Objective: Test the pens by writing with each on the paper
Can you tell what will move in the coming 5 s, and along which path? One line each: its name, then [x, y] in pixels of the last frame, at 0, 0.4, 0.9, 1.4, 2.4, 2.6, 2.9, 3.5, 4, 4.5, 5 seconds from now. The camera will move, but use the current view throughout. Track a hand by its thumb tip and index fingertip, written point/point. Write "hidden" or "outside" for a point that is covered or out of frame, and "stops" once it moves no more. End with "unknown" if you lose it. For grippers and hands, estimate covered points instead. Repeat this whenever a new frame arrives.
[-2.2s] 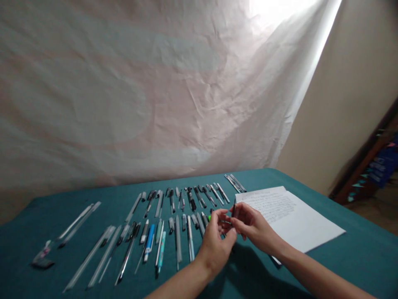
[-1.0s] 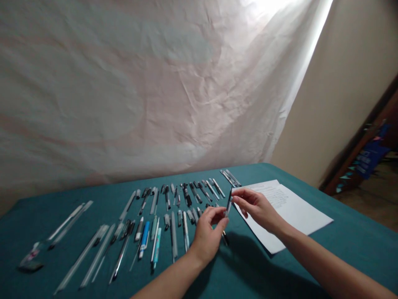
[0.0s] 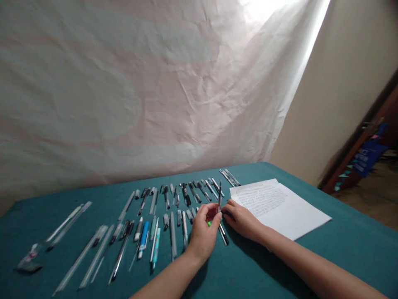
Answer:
clear pen with black ink: [220, 202] [222, 202] [222, 203] [223, 203] [225, 204] [227, 205] [229, 206] [230, 206] [215, 199] [218, 199] [224, 203]
clear plastic pen grip section: hidden hidden hidden hidden hidden hidden hidden hidden hidden [223, 209] [238, 174]
left hand: [220, 214]/[220, 207] [222, 215]/[222, 209] [222, 215]/[221, 208] [222, 216]/[222, 209] [223, 217]/[224, 211] [223, 218]/[225, 212] [224, 219]/[227, 213] [224, 219]/[228, 214] [215, 211]/[214, 204] [217, 212]/[216, 207] [220, 216]/[222, 211]
right hand: [226, 215]/[221, 213] [229, 213]/[227, 215] [235, 215]/[228, 216] [239, 204]/[234, 209] [242, 190]/[238, 189] [247, 185]/[243, 185] [247, 185]/[243, 186] [242, 192]/[238, 193] [224, 209]/[220, 209] [222, 209]/[221, 208] [238, 181]/[235, 181]

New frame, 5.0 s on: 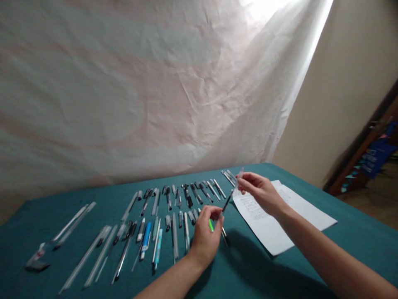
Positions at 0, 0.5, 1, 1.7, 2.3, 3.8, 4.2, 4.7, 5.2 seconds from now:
clear plastic pen grip section: [239, 176] [242, 178] [236, 186] [232, 193] stops
right hand: [240, 183]/[236, 183] [243, 184]/[239, 181] [236, 191]/[235, 192] [229, 199]/[230, 199] [237, 189]/[228, 185] [234, 189]/[231, 192] [233, 190]/[231, 193] [234, 189]/[229, 189] [234, 188]/[226, 188]

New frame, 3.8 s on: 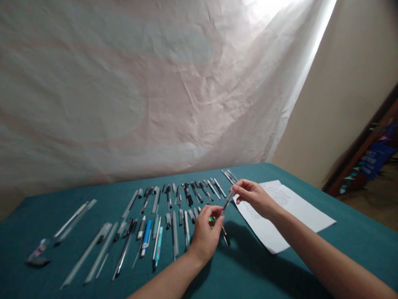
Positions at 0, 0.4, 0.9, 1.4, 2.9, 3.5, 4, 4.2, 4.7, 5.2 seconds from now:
clear pen with black ink: [228, 200] [228, 200] [228, 199] [227, 198] [229, 198] [228, 197] [233, 203] [232, 202] [235, 200] [309, 187]
left hand: [222, 217]/[225, 212] [221, 217]/[224, 213] [222, 217]/[224, 212] [222, 217]/[223, 212] [225, 215]/[224, 211] [227, 215]/[224, 205] [235, 229]/[242, 220] [236, 229]/[244, 223] [238, 231]/[242, 213] [259, 260]/[265, 237]
right hand: [235, 188]/[232, 190] [234, 188]/[232, 191] [235, 188]/[230, 188] [235, 186]/[227, 186] [237, 187]/[228, 188] [231, 193]/[224, 194] [234, 191]/[226, 193] [232, 192]/[225, 196] [238, 195]/[229, 187] [291, 184]/[288, 186]

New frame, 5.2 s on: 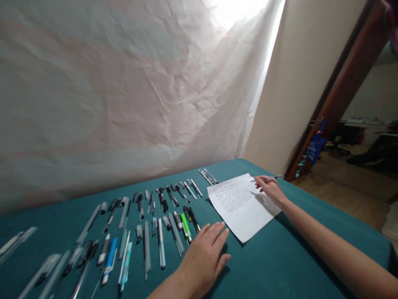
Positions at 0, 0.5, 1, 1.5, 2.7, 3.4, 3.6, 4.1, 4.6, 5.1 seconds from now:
clear pen with black ink: [269, 179] [268, 183] [269, 186] [271, 187] [272, 187] [271, 187] [273, 187] [238, 218] [222, 225] [214, 219]
left hand: [227, 258]/[232, 233] [242, 239]/[241, 239] [237, 245]/[238, 249] [235, 244]/[236, 236] [235, 244]/[236, 236] [235, 244]/[236, 236] [235, 244]/[236, 236] [247, 258]/[243, 230] [240, 253]/[239, 241] [233, 247]/[231, 226]
right hand: [255, 178]/[254, 180] [258, 182]/[257, 184] [260, 186]/[260, 187] [262, 189]/[264, 194] [262, 190]/[264, 194] [261, 190]/[264, 194] [262, 188]/[264, 193] [231, 212]/[229, 210] [219, 216]/[220, 217] [219, 206]/[217, 207]

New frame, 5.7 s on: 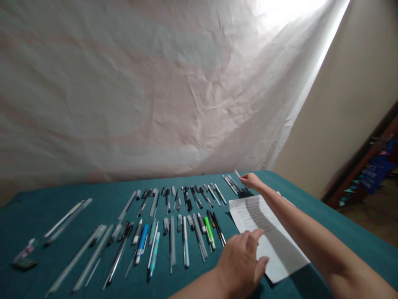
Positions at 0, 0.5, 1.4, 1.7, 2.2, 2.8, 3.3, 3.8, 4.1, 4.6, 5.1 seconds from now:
frosted white pen: [220, 194] [220, 194] [220, 194] [220, 194] [221, 192] [217, 181] [212, 199] [221, 200] [222, 202] [221, 202] [217, 204]
thin black ink refill: hidden hidden hidden hidden hidden [215, 184] [208, 190] [236, 162] [235, 163] [234, 164] [218, 185]
left hand: [266, 264]/[264, 235] [261, 259]/[260, 231] [260, 251]/[261, 233] [234, 241]/[239, 232] [225, 245]/[233, 240] [220, 227]/[215, 210] [213, 218]/[209, 210] [218, 222]/[220, 218] stops
right hand: [239, 179]/[240, 181] [235, 181]/[236, 180] [236, 181]/[236, 181] [225, 185]/[226, 184] [225, 196]/[225, 190] [216, 191]/[216, 191] [208, 209]/[210, 208] [232, 169]/[231, 169] [232, 170]/[230, 169] [232, 170]/[229, 170] [224, 174]/[218, 184]

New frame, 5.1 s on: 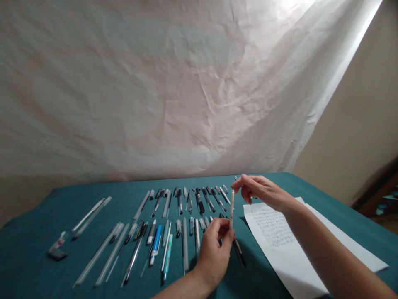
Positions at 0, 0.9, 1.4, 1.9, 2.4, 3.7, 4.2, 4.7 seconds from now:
frosted white pen: [232, 208] [231, 208] [237, 212] [239, 215] [238, 214] stops
left hand: [233, 231]/[235, 228] [231, 230]/[233, 228] [235, 236]/[237, 233] [238, 236]/[240, 234] [236, 236]/[238, 234] [235, 234]/[237, 233] [235, 235]/[237, 234] [240, 234]/[240, 231]

